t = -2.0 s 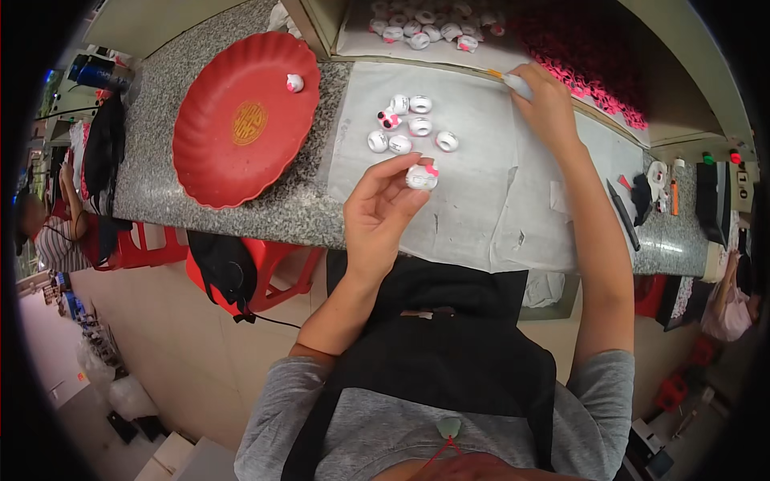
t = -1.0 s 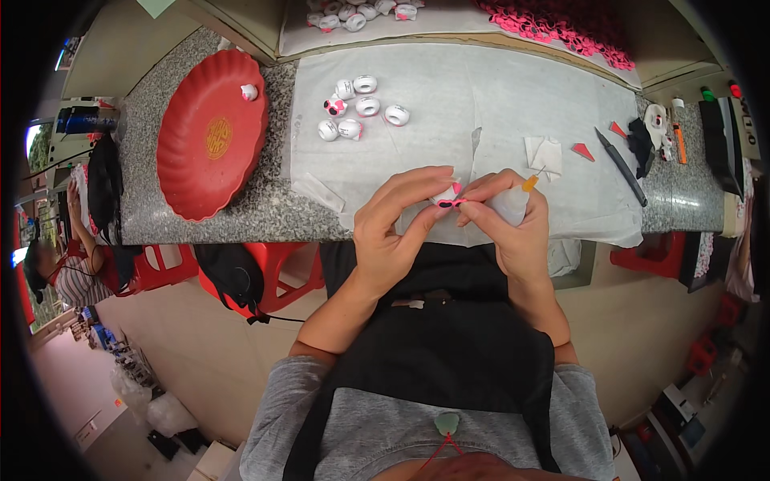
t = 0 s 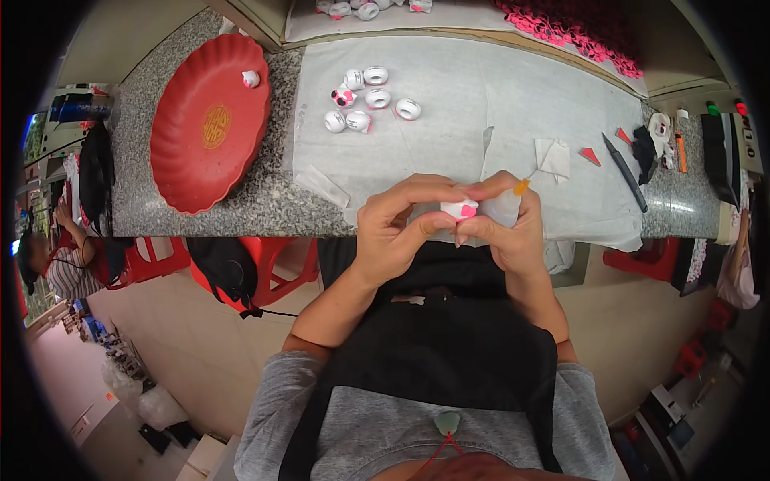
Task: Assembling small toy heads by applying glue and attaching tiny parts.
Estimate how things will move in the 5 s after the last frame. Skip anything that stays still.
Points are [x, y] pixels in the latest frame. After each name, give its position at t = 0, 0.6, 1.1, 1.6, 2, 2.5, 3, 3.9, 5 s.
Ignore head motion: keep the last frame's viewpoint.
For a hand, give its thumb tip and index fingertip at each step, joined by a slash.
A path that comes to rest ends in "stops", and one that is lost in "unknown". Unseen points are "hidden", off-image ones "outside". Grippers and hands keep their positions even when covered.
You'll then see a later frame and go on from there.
glue bottle with orange nozzle: [502, 206] [538, 190] [538, 193] [548, 266] [523, 280] [526, 277] [520, 278] [564, 51] [517, 202]
white toy cat head with pink bow: [458, 208] [390, 122] stops
white toy cat head with pink bow: hidden [421, 6] [385, 75] [434, 188] [438, 190] [438, 192] [443, 197] [387, 161] [451, 191]
left hand: [451, 223]/[456, 202] [415, 17]/outside [405, 81]/[405, 51] [429, 209]/[421, 160] [434, 212]/[426, 163] [434, 213]/[428, 167] [443, 218]/[439, 176] [387, 178]/[370, 137] [442, 204]/[448, 175]
right hand: [460, 228]/[466, 198] [506, 189]/[513, 146] [536, 204]/[541, 170] [516, 280]/[569, 251] [486, 296]/[542, 272] [491, 286]/[544, 271] [487, 288]/[538, 272] [545, 53]/[552, 40] [472, 209]/[477, 202]

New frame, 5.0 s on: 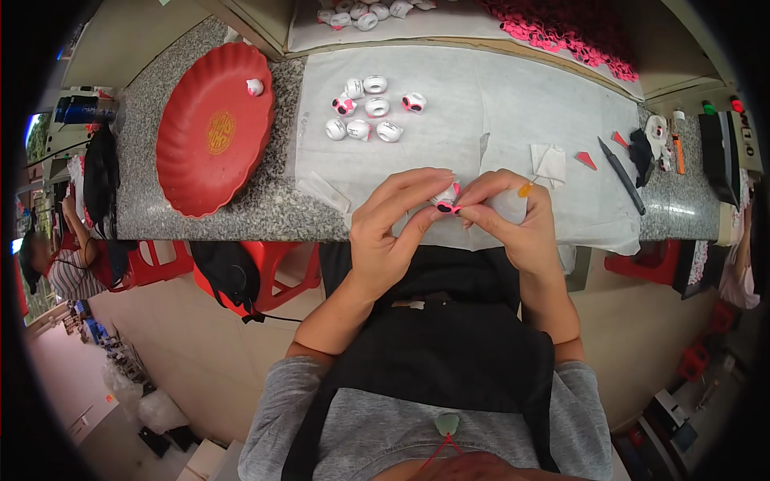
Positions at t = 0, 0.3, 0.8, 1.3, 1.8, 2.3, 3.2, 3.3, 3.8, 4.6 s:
glue bottle with orange nozzle: [510, 206] [503, 209] [493, 221] [493, 211] [529, 193] [537, 198] [548, 235] [545, 240] [505, 278] hidden
white toy cat head with pink bow: [446, 196] [443, 202] [451, 220] [452, 213] [413, 138] stops
white toy cat head with pink bow: hidden hidden hidden hidden hidden [394, 40] [426, 184] [426, 183] [427, 192] [431, 196]
tiny pink toy sunglasses: [448, 208] [444, 212] [452, 230] [449, 222] hidden hidden hidden hidden hidden hidden
left hand: [438, 209]/[443, 180] [438, 222]/[438, 190] [437, 234]/[443, 209] [442, 226]/[450, 200] [413, 101]/[425, 71] [404, 50]/[402, 26] [420, 201]/[420, 170] [419, 198]/[419, 168] [423, 209]/[419, 166] [429, 214]/[421, 173]
right hand: [467, 213]/[471, 206] [460, 218]/[471, 187] [450, 239]/[453, 200] [453, 228]/[459, 202] [496, 192]/[515, 143] [527, 209]/[538, 172] [536, 251]/[568, 216] [529, 255]/[566, 222] [469, 294]/[521, 271] unknown

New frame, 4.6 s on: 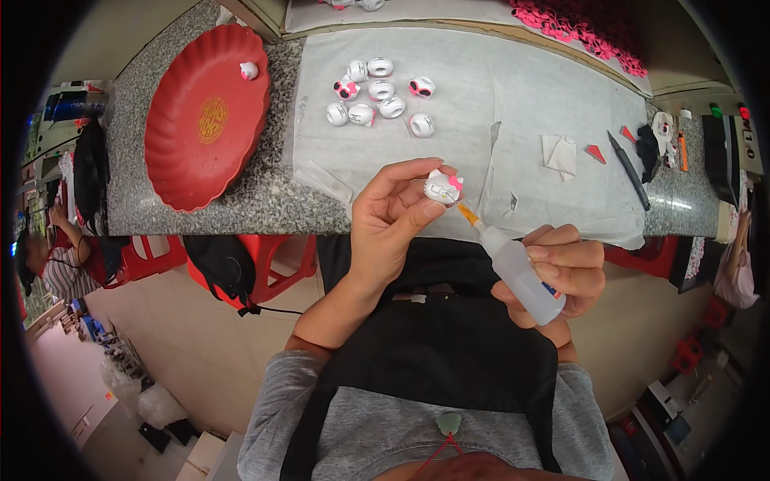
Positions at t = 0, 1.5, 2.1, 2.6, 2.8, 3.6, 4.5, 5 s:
glue bottle with orange nozzle: hidden [526, 2] [548, 191] [531, 201] [523, 205] [514, 210] [558, 194] [550, 194]
white toy cat head with pink bow: [443, 186] [391, 158] [444, 169] [468, 191] [462, 192] [470, 210] [442, 136] [428, 104]
tiny pink toy sunglasses: hidden hidden [490, 183] [472, 200] [463, 202] [471, 220] hidden hidden
left hand: [441, 206]/[433, 162] [394, 180]/[378, 141] [443, 191]/[436, 149] [458, 209]/[468, 174] [459, 209]/[461, 175] [455, 220]/[463, 196] [439, 78]/[443, 56] [419, 5]/outside

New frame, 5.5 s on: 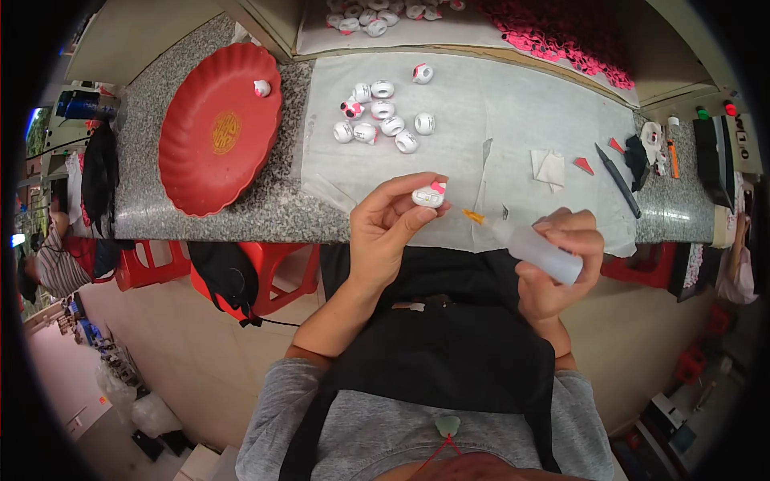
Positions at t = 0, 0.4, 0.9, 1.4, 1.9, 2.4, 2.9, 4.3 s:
glue bottle with orange nozzle: [540, 253] [512, 272] [516, 273] [512, 275] [508, 276] [553, 196] [488, 6] [499, 223]
white toy cat head with pink bow: [428, 195] [432, 198] [436, 203] [438, 204] [439, 206] [397, 177] [375, 181] [459, 218]
right hand: [510, 266]/[551, 239] [476, 285]/[525, 260] [479, 289]/[529, 265] [471, 293]/[524, 267] [469, 292]/[519, 267] [534, 196]/[560, 177] [479, 16]/outside [461, 236]/[465, 203]

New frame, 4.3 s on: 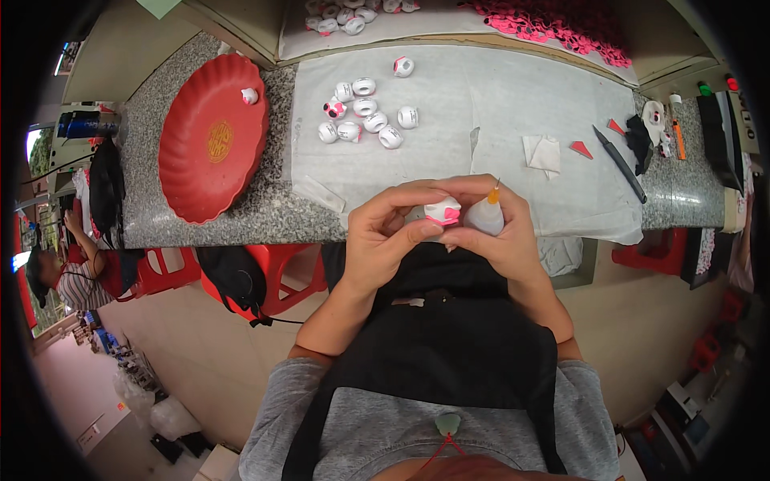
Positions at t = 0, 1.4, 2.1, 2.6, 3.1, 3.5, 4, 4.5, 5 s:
glue bottle with orange nozzle: [486, 214] [527, 183] [551, 187] [505, 258] [502, 264] [501, 264] [499, 264] [499, 259] [523, 110]
white toy cat head with pink bow: [442, 212] [420, 138] stops
white toy cat head with pink bow: hidden hidden [403, 157] [415, 189] [417, 192] [422, 194] [423, 197] [423, 194] [352, 162]
left hand: [432, 226]/[436, 195] [397, 18]/outside [407, 167]/[408, 128] [415, 208]/[406, 164] [417, 210]/[409, 166] [422, 214]/[413, 170] [425, 217]/[416, 173] [425, 214]/[422, 176] [360, 180]/[342, 143]
right hand: [446, 230]/[450, 195] [505, 186]/[516, 144] [542, 205]/[555, 175] [469, 279]/[520, 248] [470, 276]/[516, 253] [468, 278]/[516, 255] [460, 281]/[512, 256] [464, 276]/[509, 249] [507, 117]/[519, 93]

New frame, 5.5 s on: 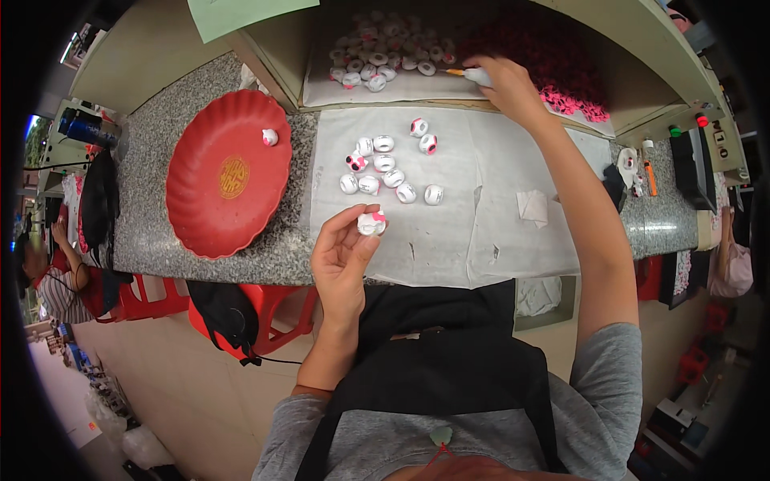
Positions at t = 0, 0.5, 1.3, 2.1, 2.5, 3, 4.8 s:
glue bottle with orange nozzle: [479, 76] [524, 240] [505, 258] [500, 262] [500, 261] [509, 236] [501, 307]
white toy cat head with pink bow: [372, 222] [435, 230] [458, 251] [464, 261] [463, 260] hidden [415, 184]
tiny pink toy sunglasses: hidden [471, 241] [457, 259] [461, 268] [460, 269] hidden hidden
left hand: [375, 238]/[359, 206] [436, 248]/[428, 212] [451, 267]/[452, 239] [452, 271]/[459, 250] [455, 274]/[460, 252] [430, 192]/[437, 174] unknown
right hand: [484, 84]/[475, 70] [480, 246]/[487, 240] [469, 264]/[480, 239] [464, 271]/[466, 247] [466, 271]/[465, 249] [477, 235]/[480, 202] [471, 323]/[512, 297]

